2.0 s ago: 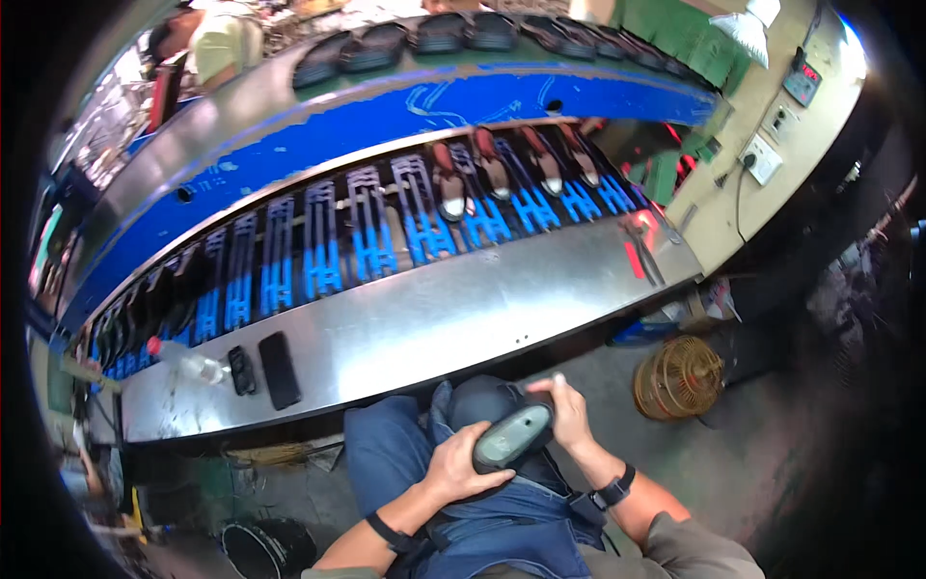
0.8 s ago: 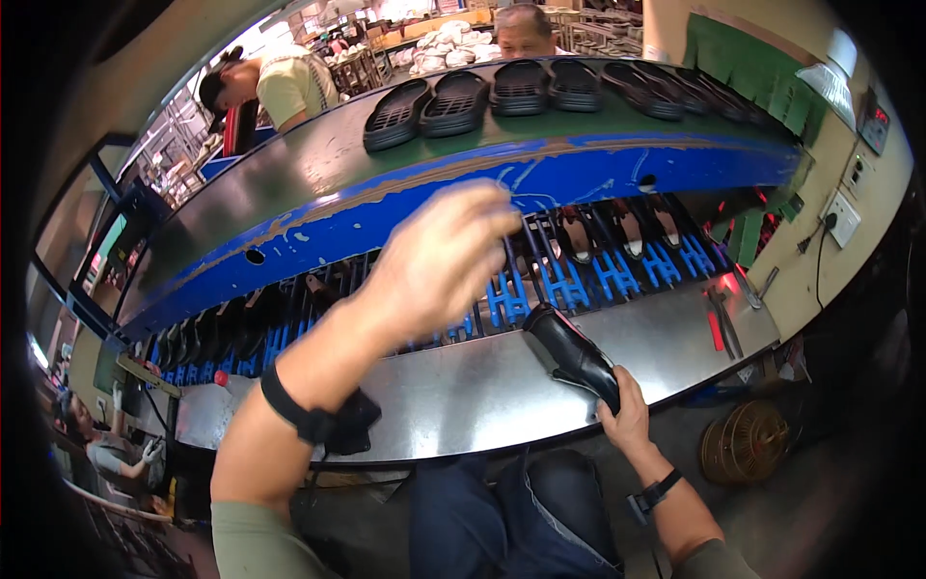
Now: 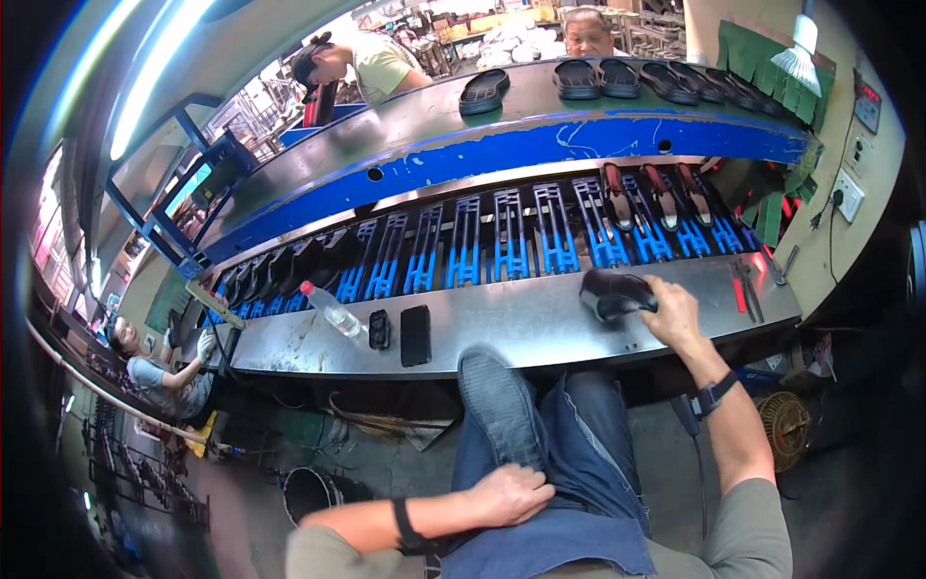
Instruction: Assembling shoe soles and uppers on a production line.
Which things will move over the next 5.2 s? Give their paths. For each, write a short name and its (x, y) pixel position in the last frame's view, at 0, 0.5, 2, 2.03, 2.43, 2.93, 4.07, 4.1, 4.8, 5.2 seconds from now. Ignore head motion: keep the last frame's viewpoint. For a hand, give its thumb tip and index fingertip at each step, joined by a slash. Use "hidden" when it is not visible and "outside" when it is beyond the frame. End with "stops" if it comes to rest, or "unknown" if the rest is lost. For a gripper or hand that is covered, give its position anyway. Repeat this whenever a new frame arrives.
black shoe upper on green last: (618, 295) (588, 468) (523, 466) (522, 466) (527, 459) (532, 450) (579, 448) (578, 448) (497, 411) (481, 443)
black rubber sole: (501, 408) (494, 449) (497, 439) (497, 439) (501, 438) (511, 438) (559, 401) (558, 402) (501, 348) (515, 406)
left hand: (549, 496)/(540, 489) (466, 384)/(464, 376) (470, 433)/(535, 421) (470, 433)/(535, 420) (481, 435)/(537, 418) (523, 480)/(530, 412) (547, 440)/(554, 379) (547, 441)/(554, 380) (520, 402)/(490, 360) (470, 424)/(505, 392)
right hand: (644, 314)/(652, 281) (611, 414)/(603, 399) (574, 479)/(540, 463) (573, 479)/(540, 462) unknown

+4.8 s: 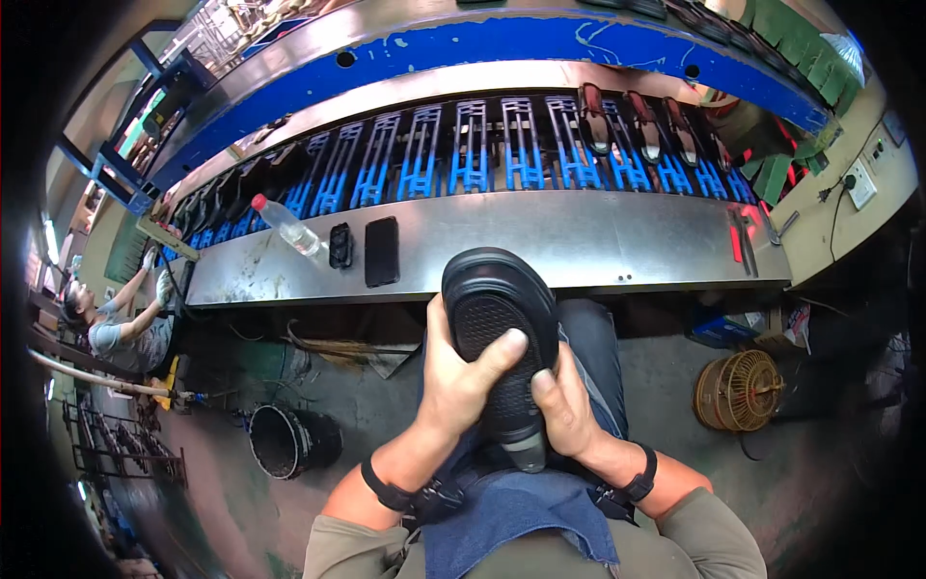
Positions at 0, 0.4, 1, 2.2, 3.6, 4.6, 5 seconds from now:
black shoe upper on green last: (502, 355) (478, 407) (504, 425) (494, 424) (541, 331) (552, 289) (554, 357)
black rubber sole: (495, 262) (511, 340) (525, 355) (510, 371) (556, 386) (553, 324) (553, 384)
left hand: (521, 336)/(477, 277) (454, 363)/(492, 319) (512, 374)/(484, 302) (480, 342)/(474, 304) (551, 457)/(559, 448) (547, 310)/(540, 292) (555, 416)/(558, 320)
right hand: (535, 379)/(535, 334) (519, 379)/(530, 313) (529, 390)/(519, 314) (523, 426)/(529, 356) (594, 442)/(592, 433) (560, 311)/(568, 286) (576, 377)/(549, 355)

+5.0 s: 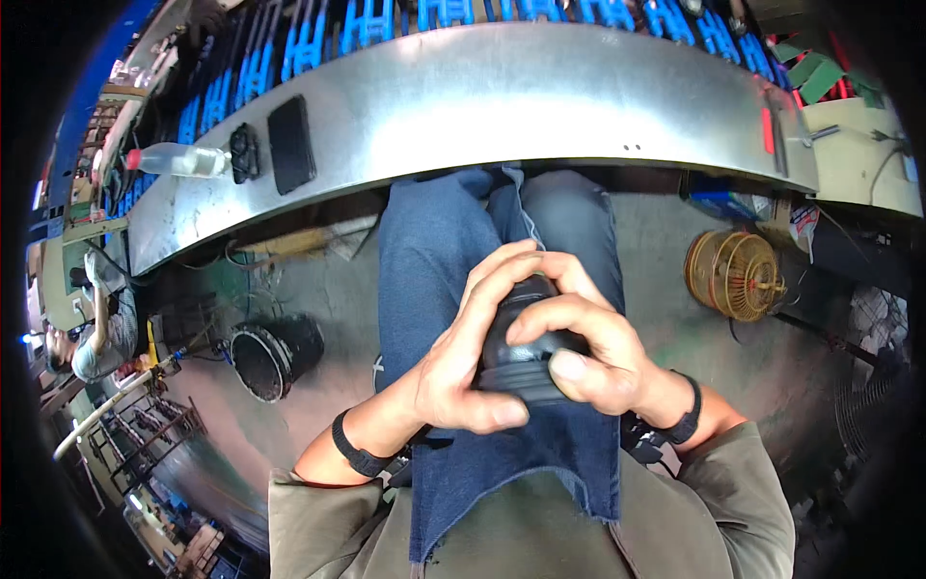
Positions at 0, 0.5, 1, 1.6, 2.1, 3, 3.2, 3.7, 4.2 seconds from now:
black shoe upper on green last: (524, 326) outside (518, 418) (535, 290) (490, 295) (439, 64) (296, 39) (145, 119) (145, 119)
black rubber sole: (521, 381) outside (521, 266) (531, 198) (473, 193) (472, 117) (321, 61) hidden hidden
black shoe upper on green last: outside outside outside outside outside outside outside outside (628, 100)
left hand: (526, 421)/(528, 262) outside/(153, 365) (527, 357)/(477, 236) (541, 252)/(502, 182) (465, 260)/(453, 219) (430, 92)/(432, 90) (304, 24)/(293, 34) unknown
right hand: (556, 377)/(515, 337) outside/(739, 564) (526, 346)/(541, 225) (543, 234)/(547, 174) (500, 277)/(519, 209) (599, 64)/(581, 61) outside (607, 32)/(596, 14) (626, 171)/(654, 123)

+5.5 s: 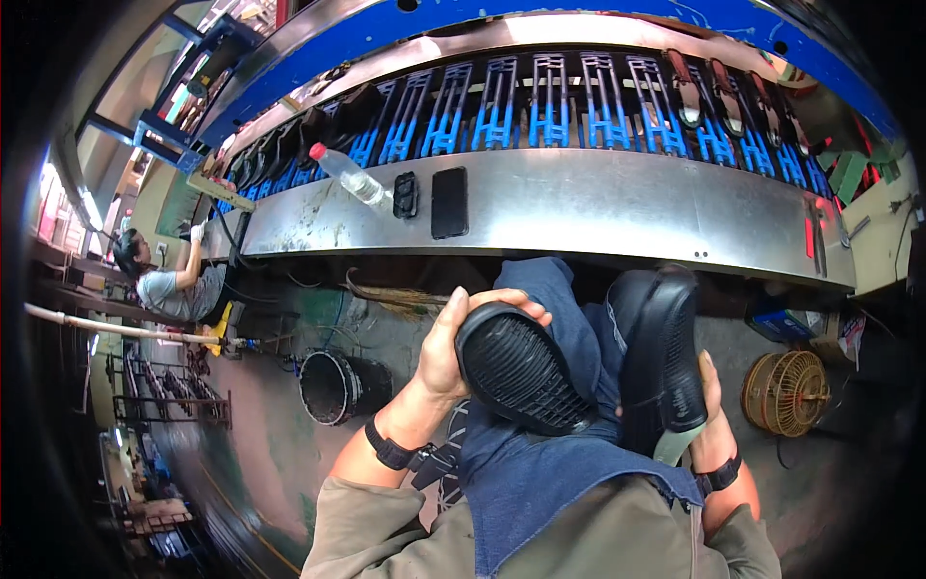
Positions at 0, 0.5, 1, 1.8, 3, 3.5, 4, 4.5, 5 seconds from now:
black shoe upper on green last: (660, 362) (622, 416) (625, 407) (643, 403) (734, 387) (712, 385) (734, 376) (586, 343) (573, 372)
black rubber sole: (521, 371) (578, 367) (584, 357) (604, 360) (679, 336) (676, 325) (694, 334) (605, 279) (589, 309)
left hand: (449, 285)/(521, 293) (559, 340)/(610, 341) (561, 336)/(609, 335) (588, 346)/(624, 344) (669, 409)/(673, 303) (648, 359)/(670, 291) (660, 383)/(696, 297) (540, 286)/(578, 279) (547, 346)/(552, 270)
right hand: (704, 349)/(639, 351) (661, 409)/(593, 393) (656, 397)/(593, 394) (659, 396)/(619, 412) (704, 360)/(649, 345) (706, 361)/(656, 343) (704, 360)/(662, 339) (586, 410)/(614, 331) (582, 372)/(583, 283)

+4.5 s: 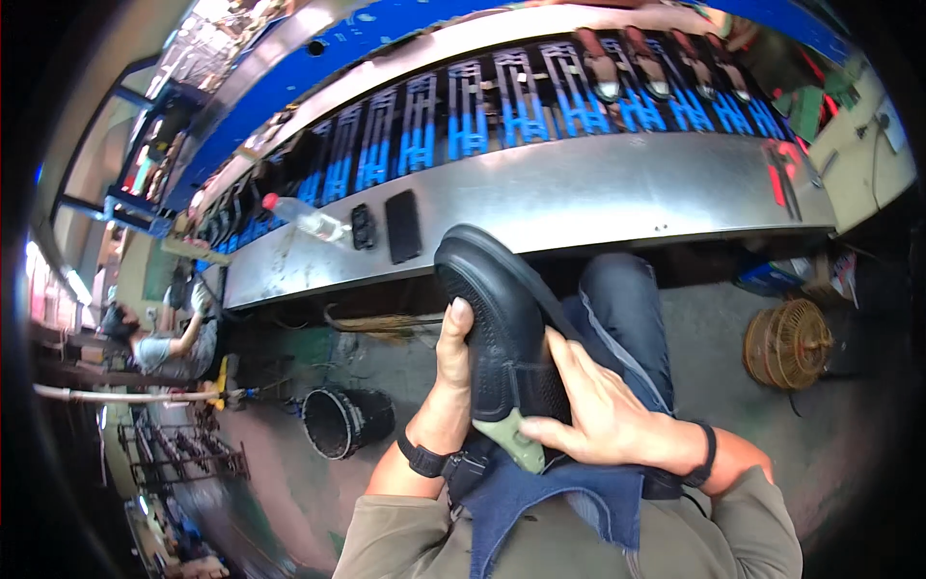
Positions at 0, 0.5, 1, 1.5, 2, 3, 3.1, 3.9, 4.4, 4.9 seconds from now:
black shoe upper on green last: (499, 355) (483, 389) (497, 405) (502, 398) (550, 294) (555, 274) (556, 253) (567, 255) (538, 385) (514, 334)
black rubber sole: (528, 282) (506, 318) (516, 327) (519, 347) (549, 366) (559, 351) (566, 330) (565, 322) (535, 473) (543, 315)
left hand: (461, 302)/(511, 285) (465, 362)/(477, 282) (496, 347)/(472, 269) (460, 301)/(517, 291) (486, 320)/(504, 308) (550, 403)/(552, 380) (554, 350)/(548, 324) (556, 295)/(553, 282) (428, 351)/(493, 254) (468, 298)/(518, 286)
right hand: (533, 416)/(552, 331) (512, 381)/(494, 294) (545, 365)/(507, 308) (572, 436)/(546, 387) (540, 326)/(538, 258) (580, 395)/(585, 369) (575, 339)/(585, 310) (584, 265)/(574, 262) (627, 368)/(571, 272) (569, 369)/(577, 311)

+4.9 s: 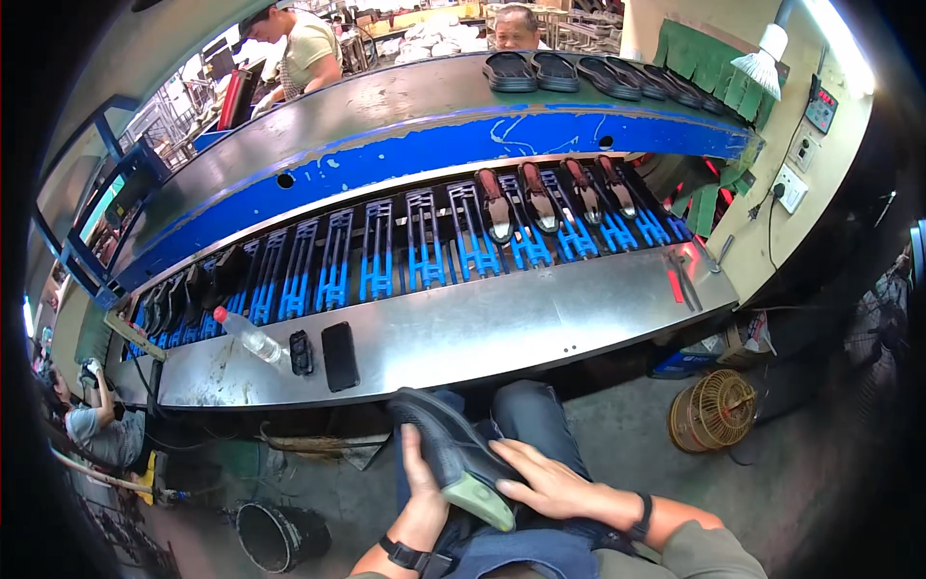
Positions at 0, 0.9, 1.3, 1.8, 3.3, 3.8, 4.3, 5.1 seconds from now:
black shoe upper on green last: (453, 456) (383, 288) (330, 273) (315, 261) (315, 261) (315, 261) hidden hidden
black rubber sole: (475, 439) (406, 307) (341, 276) hidden hidden hidden hidden hidden
black shoe upper on green last: (493, 204) (493, 204) (494, 219) (551, 284) (518, 484) (533, 488) (515, 526) (513, 520)
black rubber sole: (509, 71) (509, 71) (509, 71) (509, 71) (432, 471) (432, 484) (476, 490) (480, 491)
left hand: (408, 428)/(449, 416) (392, 269)/(380, 274) (340, 290)/(321, 267) (538, 195)/(553, 155) (382, 408)/(400, 393) (346, 431)/(410, 415) (439, 502)/(499, 457) (457, 508)/(504, 459)
right hand: (505, 479)/(504, 432) (510, 261)/(524, 242) (487, 245)/(502, 209) (574, 339)/(588, 308) (580, 462)/(552, 455) (593, 460)/(543, 469) (561, 514)/(505, 495) (559, 507)/(506, 493)

